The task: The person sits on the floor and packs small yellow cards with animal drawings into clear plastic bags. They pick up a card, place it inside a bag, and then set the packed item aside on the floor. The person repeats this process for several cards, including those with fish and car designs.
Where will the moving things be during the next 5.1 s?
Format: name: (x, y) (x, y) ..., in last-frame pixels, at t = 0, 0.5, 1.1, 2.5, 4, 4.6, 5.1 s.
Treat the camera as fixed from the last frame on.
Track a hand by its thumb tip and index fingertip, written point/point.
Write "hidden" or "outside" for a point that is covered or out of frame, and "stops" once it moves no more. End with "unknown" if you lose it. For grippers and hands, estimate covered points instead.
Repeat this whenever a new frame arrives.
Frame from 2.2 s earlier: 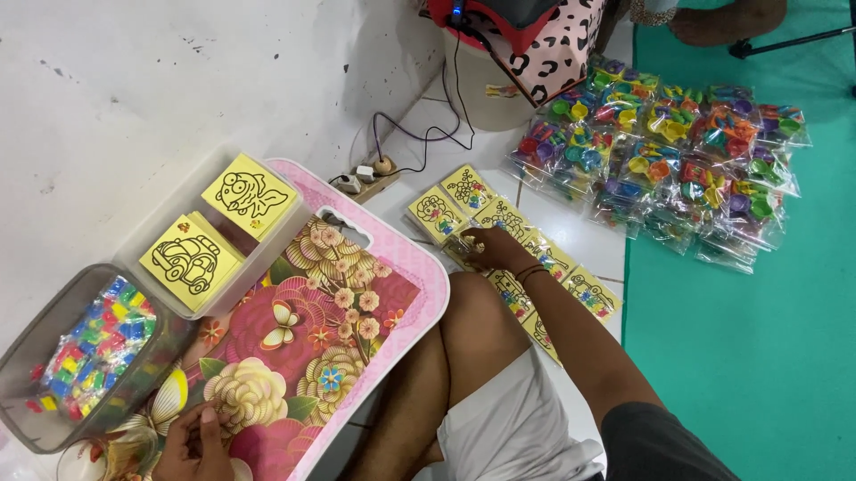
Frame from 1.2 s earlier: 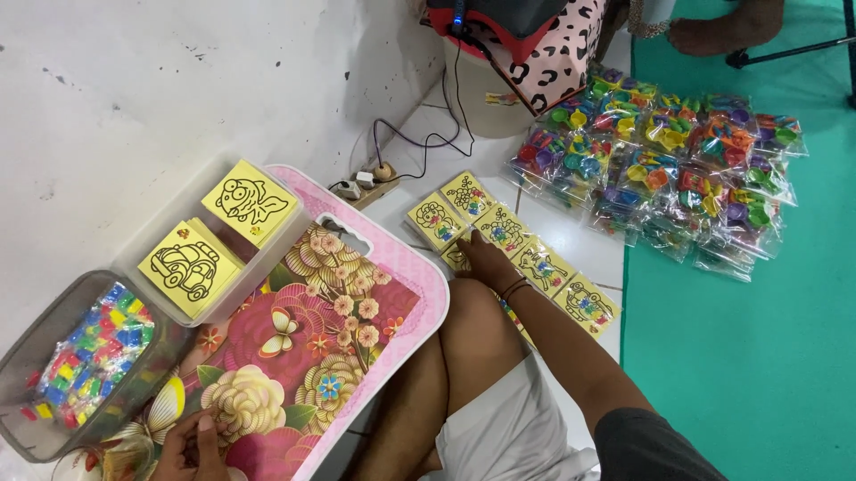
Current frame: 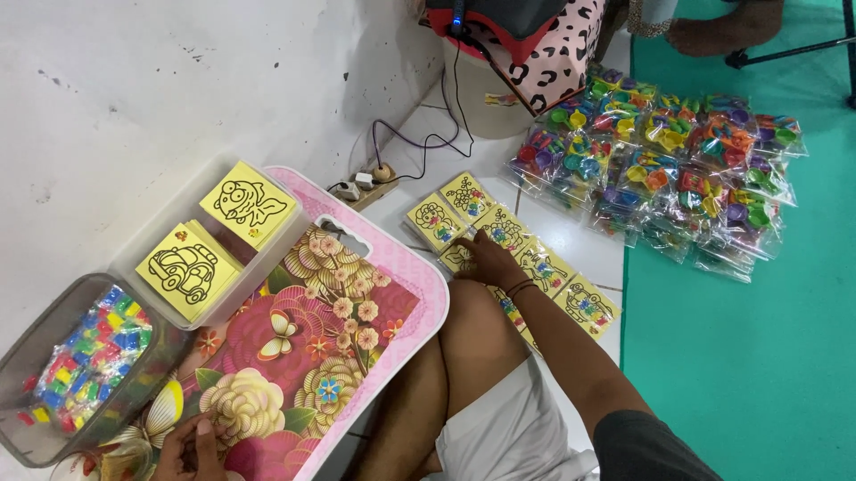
left hand: (202, 425)/(202, 423) (204, 429)/(204, 423) (203, 424)/(204, 422) (203, 428)/(205, 422) (205, 426)/(208, 420) (197, 433)/(202, 419) (173, 433)/(168, 417)
right hand: (456, 278)/(455, 242) (494, 250)/(498, 227) (500, 238)/(498, 227) (471, 274)/(470, 249) (468, 278)/(457, 252) (346, 255)/(341, 247) (213, 380)/(213, 372)

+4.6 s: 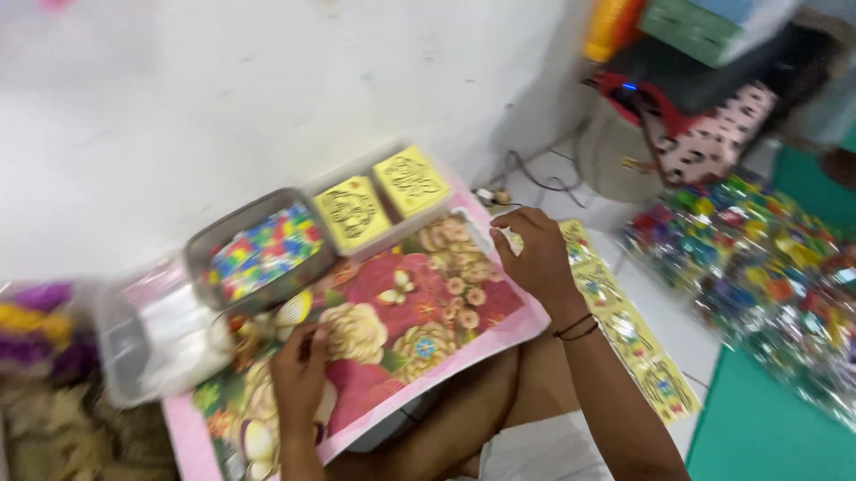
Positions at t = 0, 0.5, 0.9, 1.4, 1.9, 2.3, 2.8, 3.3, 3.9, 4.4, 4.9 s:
clear plastic bag: hidden hidden hidden hidden hidden hidden (158, 314) (268, 312) (346, 306) (329, 313) (331, 301)
left hand: (324, 335)/(326, 328) (307, 327)/(307, 314) (306, 327)/(309, 313) (199, 335)/(211, 324) (187, 329)/(175, 314) (192, 339)/(194, 337) (140, 326)/(151, 313) (254, 342)/(258, 315) (345, 352)/(354, 333) (309, 374)/(314, 340) (299, 369)/(283, 352)
right hand: (496, 234)/(495, 226) (344, 301)/(343, 295) (336, 293)/(339, 287) (337, 288)/(339, 282) (330, 288)/(332, 282) (332, 286)/(338, 282) (333, 284)/(340, 278) (342, 270)/(341, 279) (345, 284)/(333, 284) (354, 279)/(351, 275) (358, 274)/(355, 267)

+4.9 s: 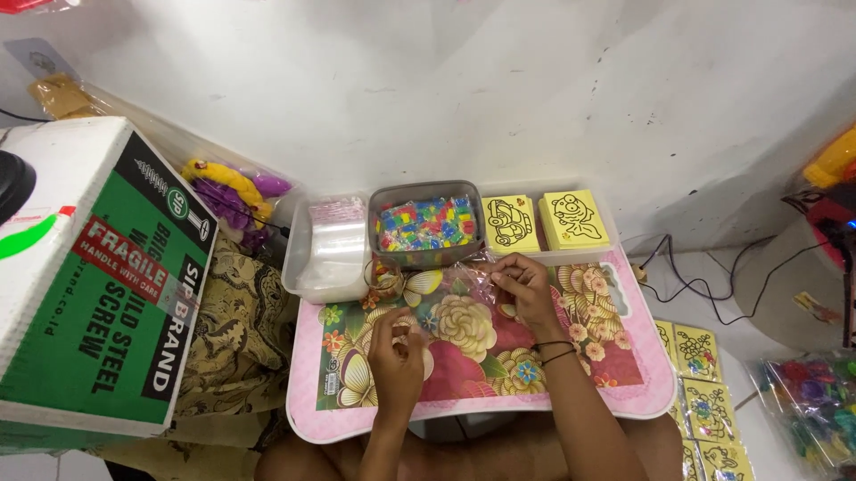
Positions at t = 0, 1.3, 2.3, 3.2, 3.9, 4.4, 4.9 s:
left hand: (417, 333)/(412, 311) (438, 309)/(432, 324) (432, 302)/(431, 329) (431, 300)/(432, 319) stops
right hand: (495, 279)/(497, 272) (510, 276)/(501, 277) (507, 256)/(494, 286) (499, 258)/(494, 295) (489, 277)/(489, 305) (504, 278)/(521, 304) (505, 265)/(514, 294)

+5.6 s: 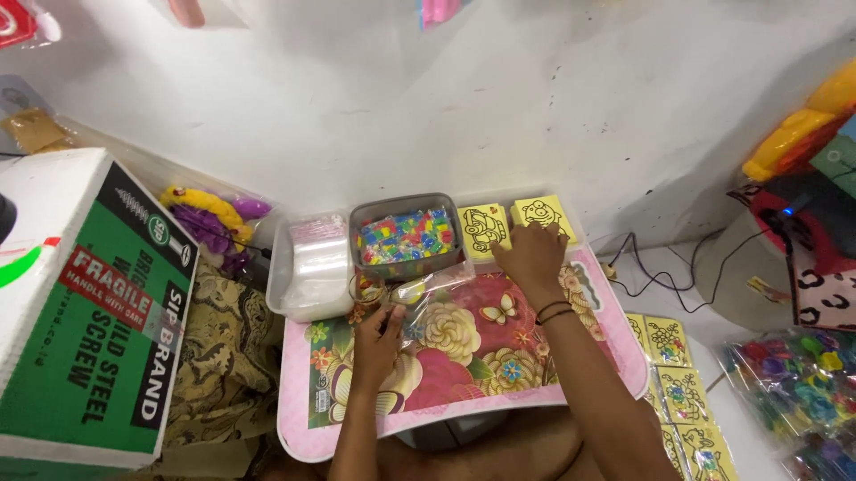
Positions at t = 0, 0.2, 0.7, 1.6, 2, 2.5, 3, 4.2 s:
yellow card with car drawing: (483, 230) (483, 230) (482, 223) (498, 273) (491, 282) (483, 292) (475, 290) (461, 292)
right hand: (493, 246)/(514, 246) (490, 246)/(514, 244) (498, 241)/(510, 237) (522, 260)/(522, 258) (514, 266)/(514, 264) (486, 280)/(496, 273) (483, 283)/(492, 279) (482, 286)/(483, 279)

